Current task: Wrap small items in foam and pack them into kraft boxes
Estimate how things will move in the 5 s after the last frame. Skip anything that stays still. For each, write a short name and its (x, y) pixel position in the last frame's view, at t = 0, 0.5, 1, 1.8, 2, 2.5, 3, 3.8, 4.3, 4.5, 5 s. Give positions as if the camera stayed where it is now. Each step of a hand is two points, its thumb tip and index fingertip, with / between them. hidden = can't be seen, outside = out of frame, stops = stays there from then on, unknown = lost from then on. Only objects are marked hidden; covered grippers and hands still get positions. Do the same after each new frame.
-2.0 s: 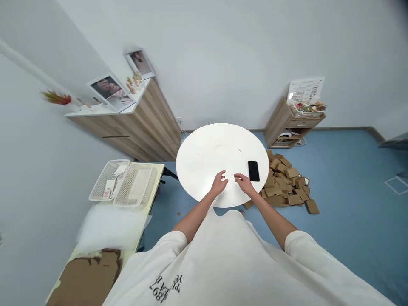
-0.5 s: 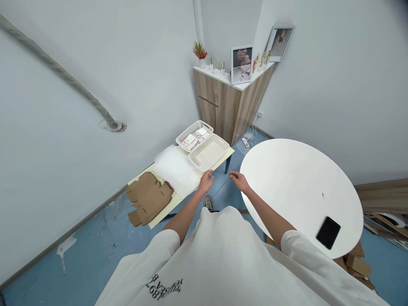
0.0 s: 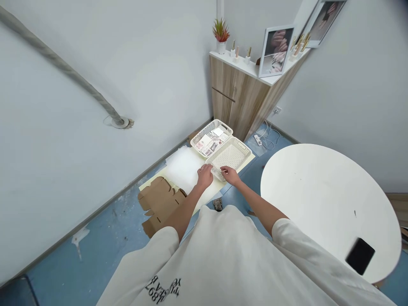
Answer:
small clear plastic case: (217, 173) (214, 168) (216, 163) (277, 187) (294, 201) (311, 218) (308, 217) (301, 206) stops
left hand: (209, 175)/(214, 167) (208, 174)/(215, 164) (209, 169)/(214, 159) (272, 189)/(278, 180) (290, 203)/(295, 194) (308, 224)/(313, 219) (299, 227)/(308, 224) (296, 219)/(301, 214) (288, 220)/(292, 212) (282, 216)/(284, 206) (266, 203)/(267, 193)
right hand: (223, 172)/(219, 169) (216, 168)/(216, 167) (221, 163)/(220, 165) (287, 191)/(283, 187) (303, 208)/(300, 203) (317, 231)/(313, 222) (311, 235)/(310, 223) (303, 225)/(303, 211) (305, 231)/(308, 216) (306, 230)/(308, 218) (301, 212)/(300, 203)

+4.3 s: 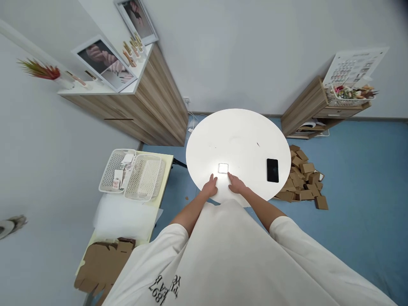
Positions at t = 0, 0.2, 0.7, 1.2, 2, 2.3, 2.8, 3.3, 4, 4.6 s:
white foam sheet: hidden hidden hidden (120, 216) (120, 216) (120, 216) (120, 216) (124, 216) (166, 181) (211, 168)
left hand: (215, 188)/(217, 179) (208, 190)/(208, 181) (186, 193)/(185, 183) (139, 204)/(141, 196) (138, 224)/(139, 222) (137, 224)/(139, 223) (131, 226)/(129, 221) (125, 220)/(120, 214) (174, 185)/(171, 175) (214, 179)/(214, 171)
right hand: (230, 186)/(229, 173) (231, 185)/(230, 174) (217, 177)/(216, 169) (156, 189)/(156, 183) (156, 225)/(154, 223) (156, 225)/(156, 219) (132, 227)/(131, 227) (128, 215)/(124, 213) (192, 177)/(191, 170) (243, 169)/(240, 163)

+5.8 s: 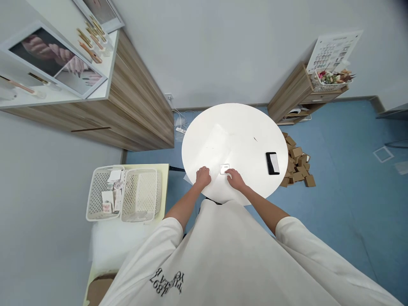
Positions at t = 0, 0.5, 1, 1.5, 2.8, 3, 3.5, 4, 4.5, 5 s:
small clear plastic case: (225, 169) (224, 169) (224, 169) (248, 162) (232, 165) (232, 165) (232, 165) (232, 165) hidden hidden
white foam sheet: (210, 156) (208, 155) (208, 154) (227, 155) (231, 154) stops
left hand: (207, 176)/(210, 172) (204, 177)/(208, 166) (201, 178)/(204, 169) (224, 181)/(228, 172) (222, 180)/(226, 173) (225, 183)/(226, 175) (225, 182)/(225, 175) (223, 170)/(225, 169) (229, 175)/(234, 170) (228, 169)/(232, 164)
right hand: (230, 177)/(225, 173) (227, 175)/(225, 168) (227, 174)/(225, 169) (247, 166)/(251, 161) (241, 179)/(237, 178) (240, 178)/(237, 178) (241, 179)/(238, 180) (241, 171)/(239, 171) (240, 163)/(240, 166) (244, 164)/(242, 157)

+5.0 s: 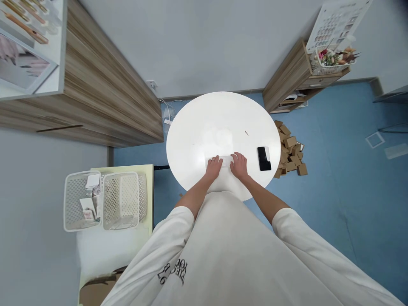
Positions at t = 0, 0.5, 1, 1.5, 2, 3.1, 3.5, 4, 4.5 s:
white foam sheet: (219, 151) (217, 156) (218, 156) (218, 153) (218, 155) (218, 157) (218, 157) (214, 156) (211, 158)
left hand: (217, 168)/(221, 162) (217, 179)/(220, 171) (216, 174)/(219, 171) (214, 172)/(220, 161) (217, 176)/(219, 165) (216, 176)/(223, 167) (216, 179)/(223, 168) (216, 175)/(221, 165) (205, 172)/(203, 167)
right hand: (233, 162)/(231, 155) (226, 178)/(221, 171) (224, 173)/(222, 171) (223, 163)/(223, 162) (224, 176)/(221, 167) (229, 167)/(234, 164) (228, 167)/(233, 165) (225, 170)/(224, 168) (222, 171)/(220, 165)

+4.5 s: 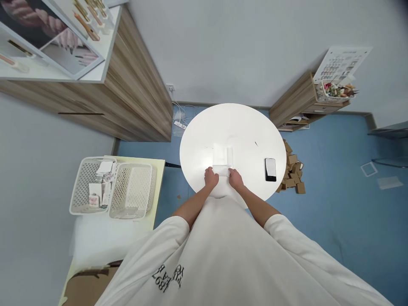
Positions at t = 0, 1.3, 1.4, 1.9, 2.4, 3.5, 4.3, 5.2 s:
white foam sheet: (222, 162) (228, 157) (228, 157) (228, 158) (227, 166) (227, 167) (195, 157) (195, 156)
left hand: (215, 174)/(213, 169) (228, 172)/(228, 167) (227, 173)/(228, 167) (225, 177)/(232, 169) (227, 184)/(230, 177) (224, 182)/(227, 170) (192, 170)/(196, 157) (199, 182)/(201, 169)
right hand: (231, 176)/(229, 169) (233, 177)/(230, 169) (233, 177)/(230, 171) (232, 180)/(229, 172) (234, 184)/(229, 179) (232, 177)/(231, 168) (202, 167)/(198, 156) (214, 179)/(213, 170)

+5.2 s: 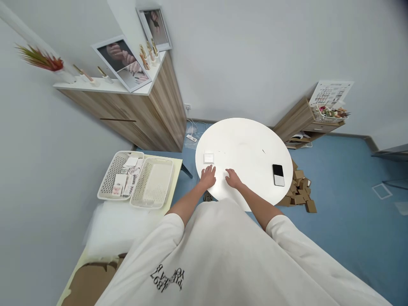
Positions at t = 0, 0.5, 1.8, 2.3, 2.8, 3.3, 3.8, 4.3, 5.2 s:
flat kraft box blank: (89, 285) (89, 285) (89, 285) (106, 293) outside (77, 281) (174, 208) (240, 186) (239, 163)
left hand: (214, 178)/(216, 166) (226, 215)/(225, 203) outside outside outside outside (176, 262)/(182, 242) (239, 213)/(244, 202) (234, 178)/(233, 174)
right hand: (227, 177)/(226, 170) (238, 212)/(235, 202) (140, 299)/(133, 290) outside/(113, 304) outside outside (192, 235)/(181, 224) (254, 207)/(249, 194) (247, 179)/(242, 176)

